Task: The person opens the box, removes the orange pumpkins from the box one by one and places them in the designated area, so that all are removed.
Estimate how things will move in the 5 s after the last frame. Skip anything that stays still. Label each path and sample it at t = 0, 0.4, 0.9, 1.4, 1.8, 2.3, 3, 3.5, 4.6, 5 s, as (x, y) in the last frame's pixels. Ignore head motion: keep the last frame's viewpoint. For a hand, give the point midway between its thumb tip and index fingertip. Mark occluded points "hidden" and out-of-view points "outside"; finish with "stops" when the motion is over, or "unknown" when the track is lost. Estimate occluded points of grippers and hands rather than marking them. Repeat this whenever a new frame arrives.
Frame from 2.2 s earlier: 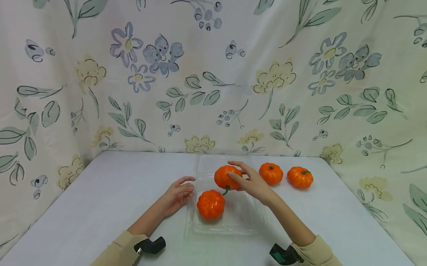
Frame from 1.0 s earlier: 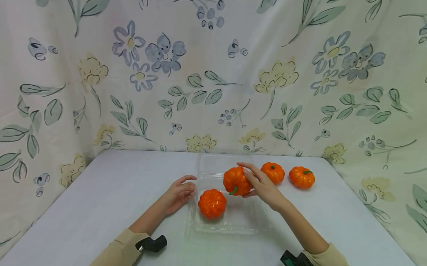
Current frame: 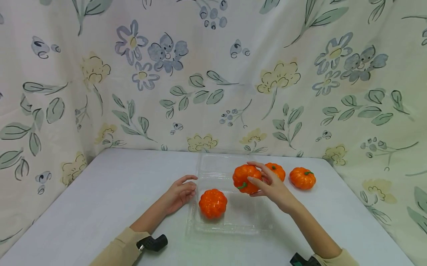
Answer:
small orange pumpkin: (247, 180) (249, 180) (254, 181) (260, 182) (265, 182) (271, 185) (277, 186) (280, 189) (284, 192) (284, 192)
right hand: (248, 172) (251, 173) (257, 172) (262, 175) (268, 175) (271, 182) (278, 183) (282, 185) (288, 188) (288, 189)

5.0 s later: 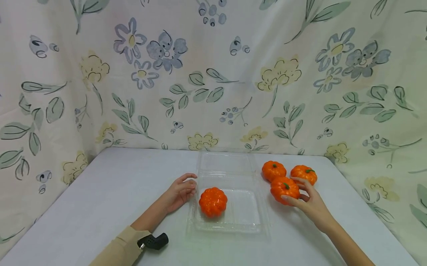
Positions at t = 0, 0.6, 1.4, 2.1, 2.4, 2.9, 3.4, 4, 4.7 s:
right hand: (289, 188) (287, 191) (287, 192) (288, 192) (288, 191) (289, 190) (291, 187) (290, 184) (279, 179)

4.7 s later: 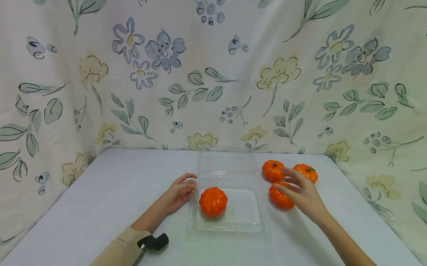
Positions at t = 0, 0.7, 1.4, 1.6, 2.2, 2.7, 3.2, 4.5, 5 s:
right hand: (279, 178) (261, 175) (241, 175) (235, 176) (224, 178) (219, 183) (215, 189) (212, 198) (213, 197)

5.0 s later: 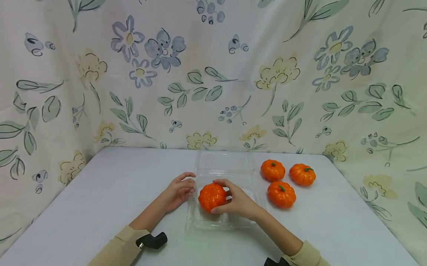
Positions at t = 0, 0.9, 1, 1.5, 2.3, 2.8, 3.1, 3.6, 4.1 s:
small orange pumpkin: (212, 198) (215, 195) (215, 195) (217, 197) (221, 195) (221, 194) (223, 193) (226, 193) (232, 193)
right hand: (212, 196) (214, 194) (214, 195) (215, 192) (221, 187) (221, 186) (223, 187) (227, 189) (234, 192)

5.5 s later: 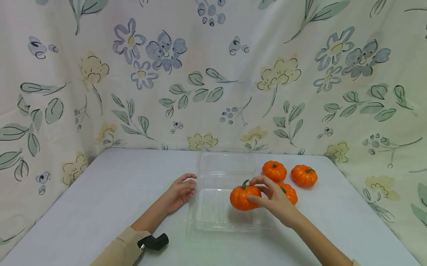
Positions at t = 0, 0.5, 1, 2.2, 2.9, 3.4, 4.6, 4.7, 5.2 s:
small orange pumpkin: (246, 197) (248, 197) (252, 195) (260, 198) (267, 201) (269, 202) (277, 200) (278, 200) (287, 196)
right hand: (249, 191) (251, 190) (254, 193) (262, 195) (270, 201) (271, 201) (281, 195) (282, 194) (291, 190)

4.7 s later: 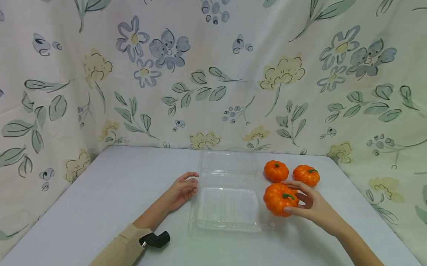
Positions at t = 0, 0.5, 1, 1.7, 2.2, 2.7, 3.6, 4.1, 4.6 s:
small orange pumpkin: (280, 200) (289, 196) (297, 191) (309, 187) (314, 186) (317, 188) (317, 195) (317, 198) (317, 200)
right hand: (284, 194) (293, 190) (302, 186) (314, 182) (319, 182) (321, 185) (322, 192) (322, 195) (322, 197)

